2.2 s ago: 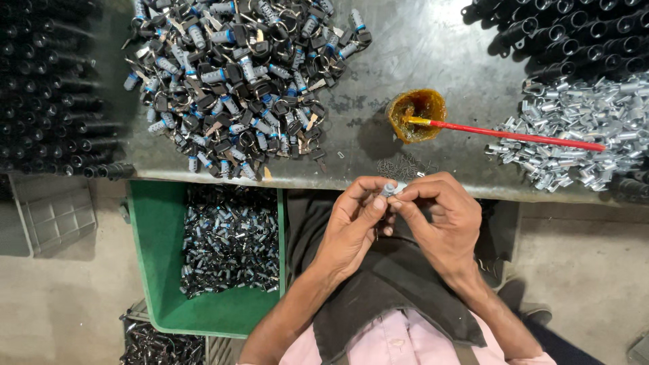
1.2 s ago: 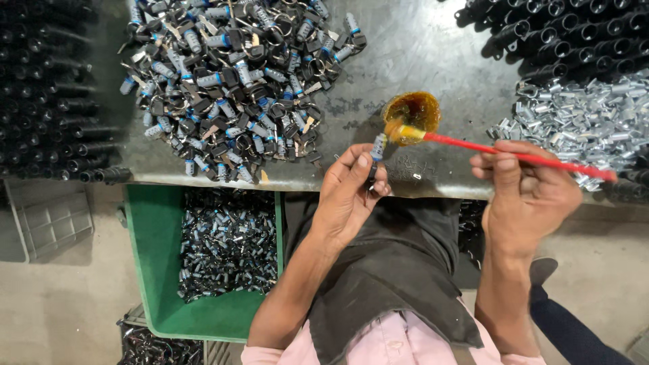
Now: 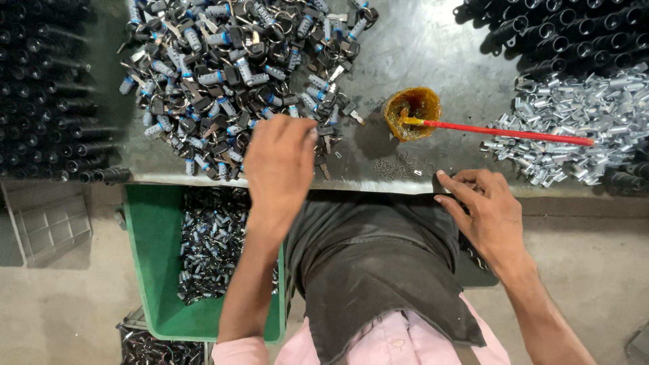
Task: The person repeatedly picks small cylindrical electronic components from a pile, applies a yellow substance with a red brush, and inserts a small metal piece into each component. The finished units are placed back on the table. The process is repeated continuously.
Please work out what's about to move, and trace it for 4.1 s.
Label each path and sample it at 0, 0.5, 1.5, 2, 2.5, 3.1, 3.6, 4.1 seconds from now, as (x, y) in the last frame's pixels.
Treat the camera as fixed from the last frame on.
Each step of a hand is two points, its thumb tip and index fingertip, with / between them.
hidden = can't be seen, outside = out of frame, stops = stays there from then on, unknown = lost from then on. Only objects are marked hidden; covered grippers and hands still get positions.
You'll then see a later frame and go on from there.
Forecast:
red-handled brush: (497, 132) (497, 132) (497, 132) (497, 132) (497, 132) (497, 132) (497, 132) (506, 141)
grey and blue lock cylinder with keys: hidden hidden (370, 198) (375, 199) (379, 198) (378, 202) (388, 201) (372, 145)
left hand: (311, 135)/(310, 124) (351, 131)/(337, 118) (358, 202)/(370, 196) (360, 200)/(377, 195) (369, 198)/(384, 190) (368, 204)/(382, 195) (374, 209)/(388, 195) (358, 155)/(368, 148)
right hand: (439, 199)/(440, 174) (449, 198)/(454, 193) (378, 210)/(384, 205) (383, 209)/(390, 202) (390, 205)/(398, 201) (391, 212)/(397, 205) (428, 190)/(451, 154) (512, 137)/(506, 136)

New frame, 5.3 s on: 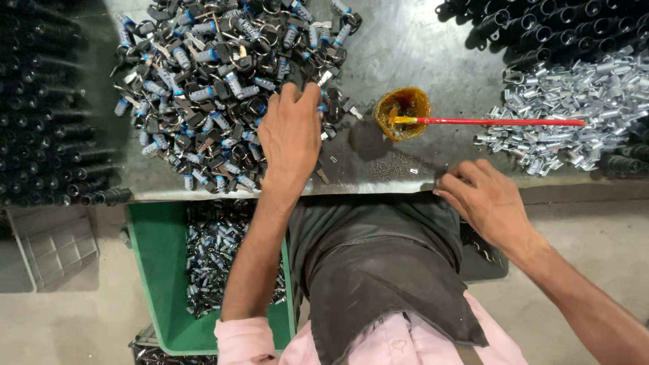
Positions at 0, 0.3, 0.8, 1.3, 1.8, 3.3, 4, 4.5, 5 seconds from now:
grey and blue lock cylinder with keys: (316, 111) (317, 112) (348, 200) (353, 196) (364, 197) hidden hidden hidden hidden
grey and blue lock cylinder with keys: (307, 95) (307, 95) (307, 95) (307, 95) (307, 95) hidden (314, 194) (354, 192) (350, 179)
left hand: (318, 113)/(316, 98) (318, 120)/(314, 104) (335, 185)/(349, 202) (343, 198)/(362, 184) (354, 203)/(370, 192) (316, 99)/(314, 87) (318, 202)/(321, 187) (351, 202)/(360, 191) (345, 194)/(351, 181)
right hand: (440, 196)/(443, 183) (453, 198)/(452, 188) (415, 202)/(418, 205) (371, 207)/(376, 201) (374, 207)/(379, 198) (400, 193)/(394, 178) (360, 200)/(352, 180) (369, 202)/(372, 195) (452, 151)/(466, 131)

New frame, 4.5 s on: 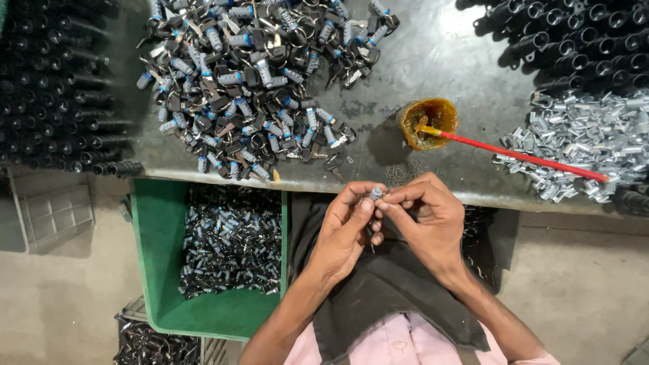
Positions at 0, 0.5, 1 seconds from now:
red-handled brush: (512, 154) (512, 154) (526, 162)
grey and blue lock cylinder with keys: (376, 194) (376, 181) (394, 150)
left hand: (368, 203)/(377, 192) (364, 194)/(370, 181) (377, 158)/(389, 152)
right hand: (385, 205)/(390, 198) (476, 162)/(491, 143) (518, 154)/(518, 149)

